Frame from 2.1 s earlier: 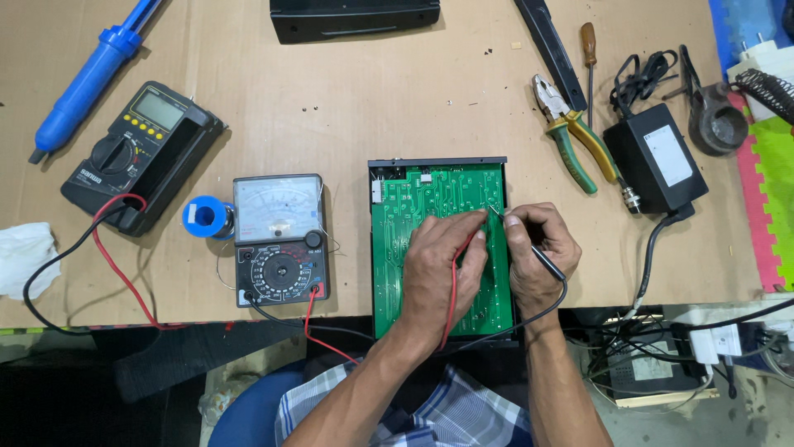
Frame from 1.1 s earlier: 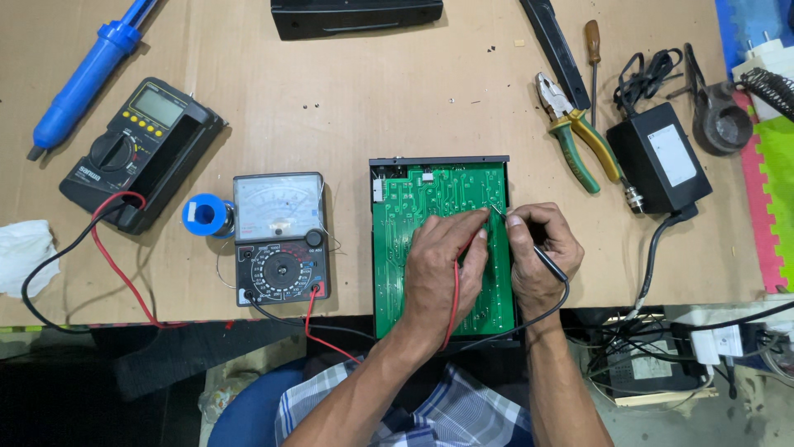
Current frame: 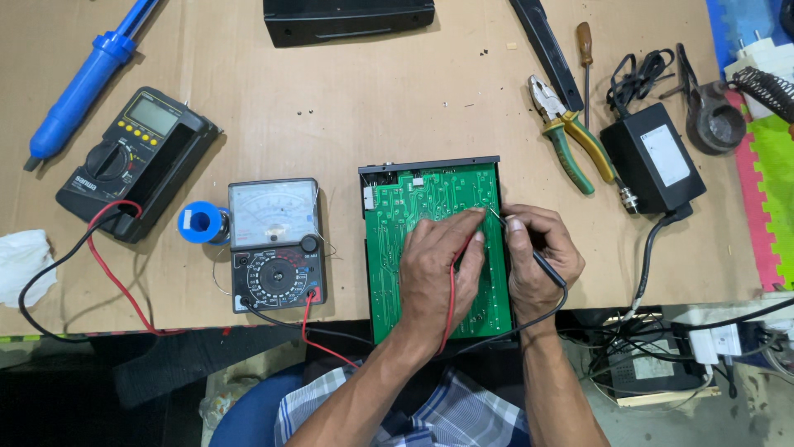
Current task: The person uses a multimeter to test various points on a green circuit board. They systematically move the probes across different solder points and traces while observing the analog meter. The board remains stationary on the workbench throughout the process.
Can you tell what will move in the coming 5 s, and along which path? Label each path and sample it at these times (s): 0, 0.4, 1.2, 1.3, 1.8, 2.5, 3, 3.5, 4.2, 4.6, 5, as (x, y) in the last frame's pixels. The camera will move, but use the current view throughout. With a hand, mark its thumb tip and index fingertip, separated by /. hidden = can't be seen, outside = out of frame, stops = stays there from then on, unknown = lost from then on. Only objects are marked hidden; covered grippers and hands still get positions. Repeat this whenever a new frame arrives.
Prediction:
red multimeter probe: (465, 241) (466, 241) (465, 240) (465, 240) (460, 241) (452, 237) (451, 241) (448, 240) (451, 244) (451, 245) (431, 255)
left hand: (478, 234)/(488, 214) (479, 234)/(488, 215) (477, 233)/(488, 214) (479, 233)/(488, 214) (474, 231)/(487, 212) (462, 236)/(471, 214) (461, 238)/(472, 216) (459, 237)/(470, 215) (461, 239)/(473, 218) (461, 239)/(472, 218) (436, 263)/(447, 234)
right hand: (514, 216)/(513, 224) (511, 216)/(510, 222) (510, 215)/(508, 222) (509, 216)/(509, 223) (521, 214)/(517, 219) (495, 212)/(505, 200) (493, 211)/(501, 205) (494, 208)/(503, 203) (492, 211)/(502, 212) (491, 211)/(505, 214) (494, 215)/(506, 219)

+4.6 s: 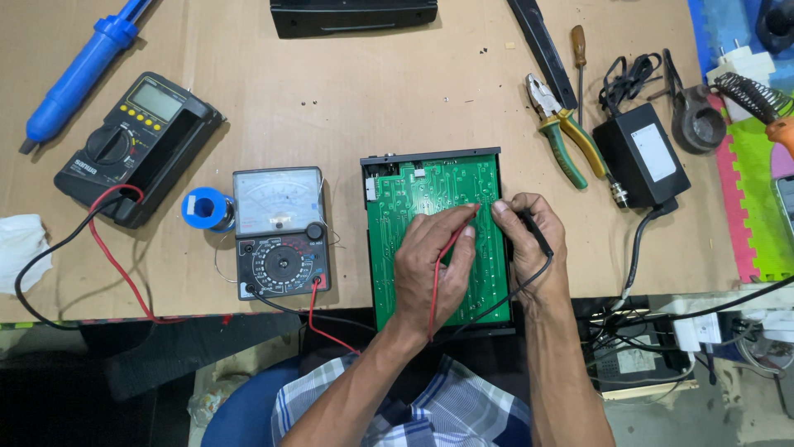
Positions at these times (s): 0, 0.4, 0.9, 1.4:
red multimeter probe: (458, 231) (442, 239) (424, 320) (427, 320)
black multimeter probe: (535, 231) (533, 234) (547, 250) (542, 295)
left hand: (468, 226)/(479, 206) (447, 246)/(458, 218) (434, 322)/(436, 296) (436, 318)/(437, 296)
right hand: (493, 202)/(506, 205) (495, 206)/(507, 210) (531, 213)/(532, 190) (521, 264)/(536, 259)

